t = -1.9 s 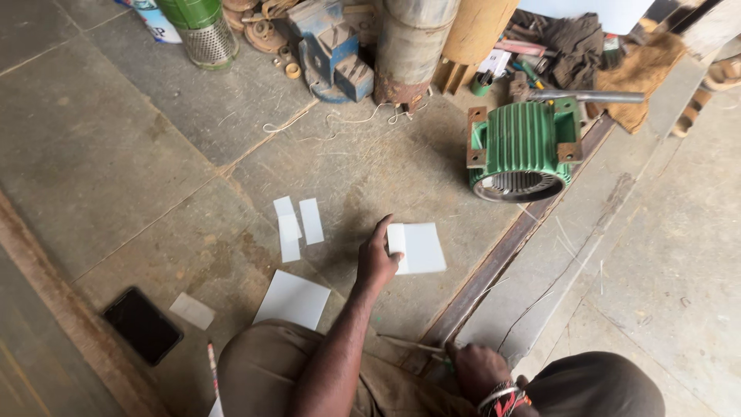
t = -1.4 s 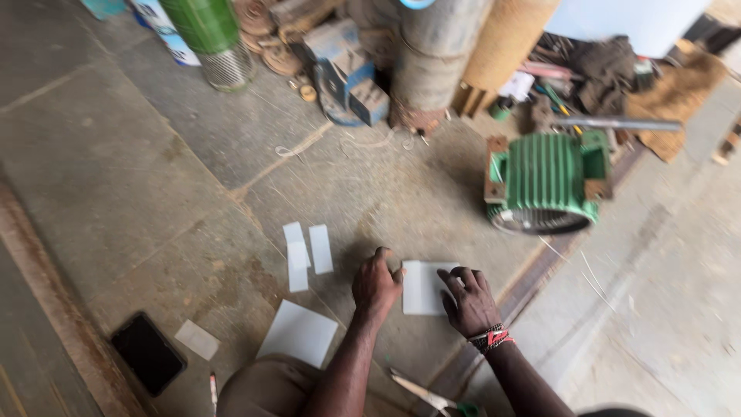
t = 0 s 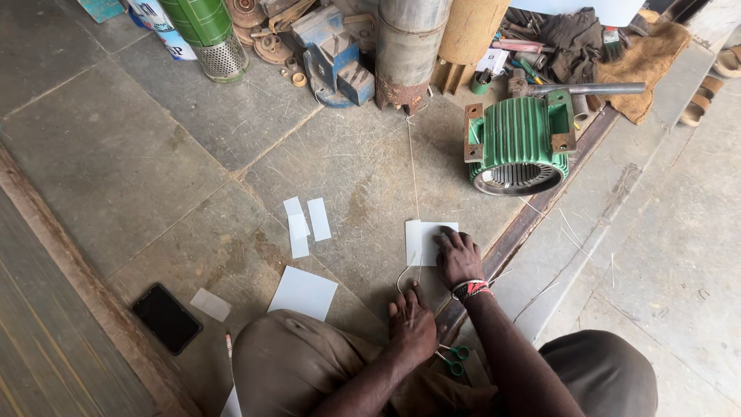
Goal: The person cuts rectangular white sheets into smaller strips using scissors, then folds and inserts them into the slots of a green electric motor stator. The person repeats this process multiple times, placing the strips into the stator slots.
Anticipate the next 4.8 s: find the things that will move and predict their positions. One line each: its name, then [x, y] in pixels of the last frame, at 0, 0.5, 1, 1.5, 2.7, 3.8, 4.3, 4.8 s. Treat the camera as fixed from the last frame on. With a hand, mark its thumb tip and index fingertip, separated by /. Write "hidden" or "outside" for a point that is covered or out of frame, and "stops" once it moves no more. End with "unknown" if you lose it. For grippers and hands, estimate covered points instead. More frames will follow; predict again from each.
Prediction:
white insulation sheet: [432, 243] [441, 245] [440, 245] [437, 243] [437, 243] [437, 243] [437, 243] [415, 242]
thin white string: [415, 203] [413, 206] [413, 207] [411, 205] [351, 142] [334, 152] stops
white insulation strip: hidden hidden hidden hidden hidden [358, 226] [320, 220] [320, 220]
left hand: [439, 331]/[410, 282] [441, 330]/[417, 307] [430, 339]/[408, 323] [424, 328]/[396, 309] [288, 138]/[273, 132] [371, 276]/[354, 235] [413, 254]/[396, 214] [399, 237]/[395, 227]
right hand: [438, 254]/[435, 236] [421, 244]/[449, 238] [420, 258]/[417, 229] [413, 277]/[413, 233] [414, 286]/[413, 240] [407, 272]/[427, 221] [402, 267]/[431, 216] [417, 262]/[414, 235]

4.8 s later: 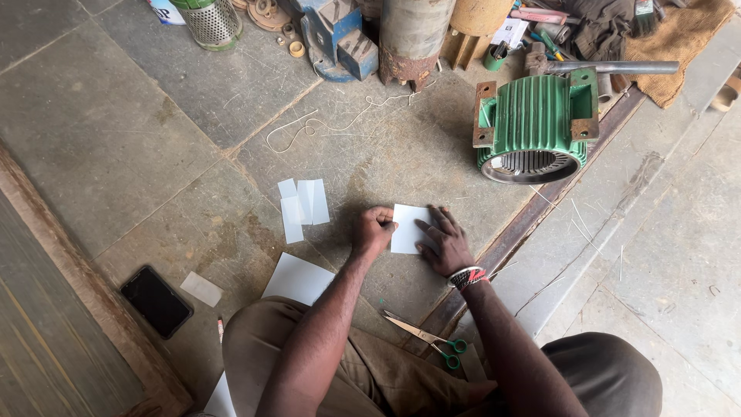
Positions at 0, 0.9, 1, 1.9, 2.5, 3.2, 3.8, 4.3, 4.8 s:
left hand: [400, 221]/[396, 210] [412, 244]/[416, 226] [409, 246]/[413, 228] [409, 248]/[414, 227] [408, 248]/[412, 227] [411, 248]/[415, 227] [409, 250]/[414, 228] [413, 257]/[361, 208] [407, 248]/[357, 200]
right hand: [418, 247]/[416, 219] [428, 237]/[428, 220] [429, 238]/[430, 217] [427, 240]/[429, 207] [416, 249]/[435, 206] [418, 251]/[433, 206] [420, 251]/[430, 202] [416, 257]/[425, 207] [418, 261]/[426, 210]

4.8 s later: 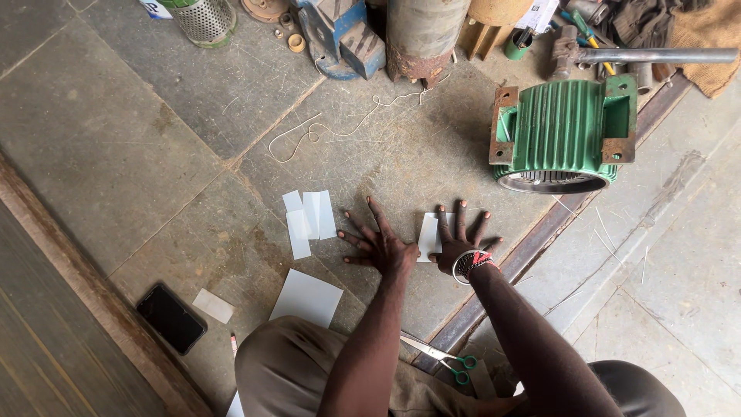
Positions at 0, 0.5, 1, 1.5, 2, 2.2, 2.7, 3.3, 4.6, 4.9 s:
green-handled scissors: [439, 354] [439, 354] [439, 354] [439, 354] [439, 354] [439, 354] [439, 354] [439, 354] [471, 339] [460, 338]
white insulation sheet: [439, 237] [437, 237] [436, 238] [436, 235] [435, 231] [435, 231] [437, 222] [427, 211] [431, 221] [457, 247]
left hand: [419, 246]/[366, 199] [419, 233]/[364, 187] [419, 222]/[362, 175] [411, 208]/[361, 165] [415, 212]/[381, 151] [416, 219]/[388, 155] [426, 254]/[413, 204] [412, 220]/[403, 186] [419, 258]/[399, 196] [439, 283]/[427, 216]
right hand: [430, 260]/[438, 207] [430, 259]/[437, 208] [428, 260]/[438, 210] [429, 257]/[437, 207] [427, 253]/[436, 204] [425, 252]/[435, 203] [427, 242]/[437, 194] [475, 327]/[468, 309] [473, 392]/[477, 343] [459, 392]/[454, 350]

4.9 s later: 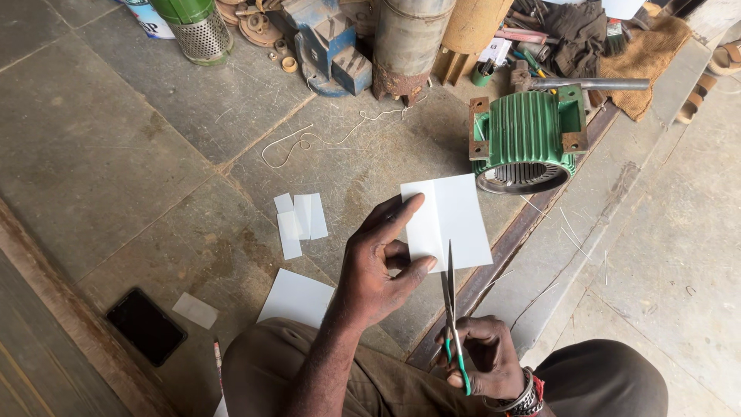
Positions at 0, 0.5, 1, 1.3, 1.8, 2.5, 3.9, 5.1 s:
green-handled scissors: [452, 324] [456, 324] [456, 324] [446, 315] [425, 345] hidden [429, 349] [429, 349]
white insulation sheet: [447, 224] [454, 230] [455, 228] [446, 221] [415, 244] [410, 249] [428, 241] [427, 249]
thin white string: [330, 144] [330, 144] [330, 144] [330, 144] [330, 144] [334, 143] [407, 204] [329, 154]
left hand: [432, 261]/[419, 196] [441, 269]/[430, 202] [439, 267]/[430, 200] [431, 260]/[417, 202] [409, 258]/[393, 210] [330, 152]/[328, 143] [429, 325]/[400, 308] [287, 139]/[281, 136]
right hand: [453, 381]/[445, 344] [455, 379]/[448, 348] [452, 376]/[451, 333] [443, 360]/[451, 332] [455, 349]/[452, 349] [414, 265]/[411, 239] [404, 247]/[415, 214] [400, 279]/[403, 236]

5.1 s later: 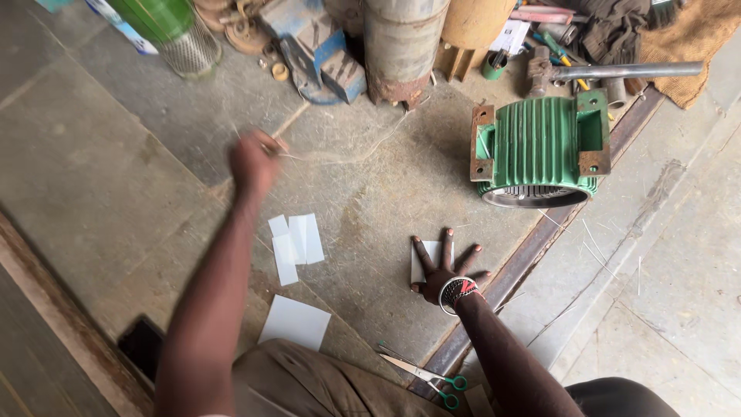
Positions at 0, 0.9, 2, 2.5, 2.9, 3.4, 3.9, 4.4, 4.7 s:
white insulation sheet: [432, 263] [432, 263] [432, 263] [424, 264] [414, 259] [423, 252] stops
thin white string: [330, 159] [389, 188] [357, 204] [348, 213] stops
left hand: [284, 147]/[278, 144] [428, 264]/[414, 220] [371, 275]/[352, 231] [418, 254]/[396, 225] [403, 250]/[397, 242] [414, 268]/[422, 243] [413, 271]/[417, 246] stops
right hand: [408, 287]/[411, 242] [417, 271]/[439, 213] [419, 283]/[432, 227] [414, 284]/[433, 232] [421, 274]/[425, 241] [425, 271]/[427, 241] [434, 266]/[432, 246] [433, 268]/[436, 237] [430, 269]/[431, 237]

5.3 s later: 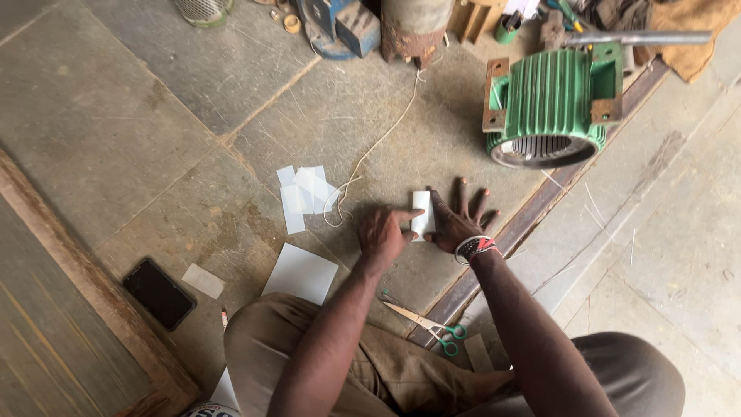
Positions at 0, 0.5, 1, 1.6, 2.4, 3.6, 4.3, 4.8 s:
thin white string: [353, 174] [353, 174] [353, 174] [353, 174] [353, 174] [379, 162] [422, 187] [417, 166]
left hand: [415, 240]/[418, 211] [411, 243]/[355, 201] [407, 233]/[354, 186] [405, 200]/[359, 150] [405, 210]/[396, 151] [369, 188]/[366, 176] [448, 301]/[420, 254] [448, 298]/[414, 252]
right hand: [422, 242]/[429, 191] [418, 247]/[423, 194] [420, 254]/[423, 200] [421, 253]/[427, 198] [416, 248]/[426, 197] [414, 235]/[424, 185] [440, 224]/[435, 206] [412, 208]/[403, 187]

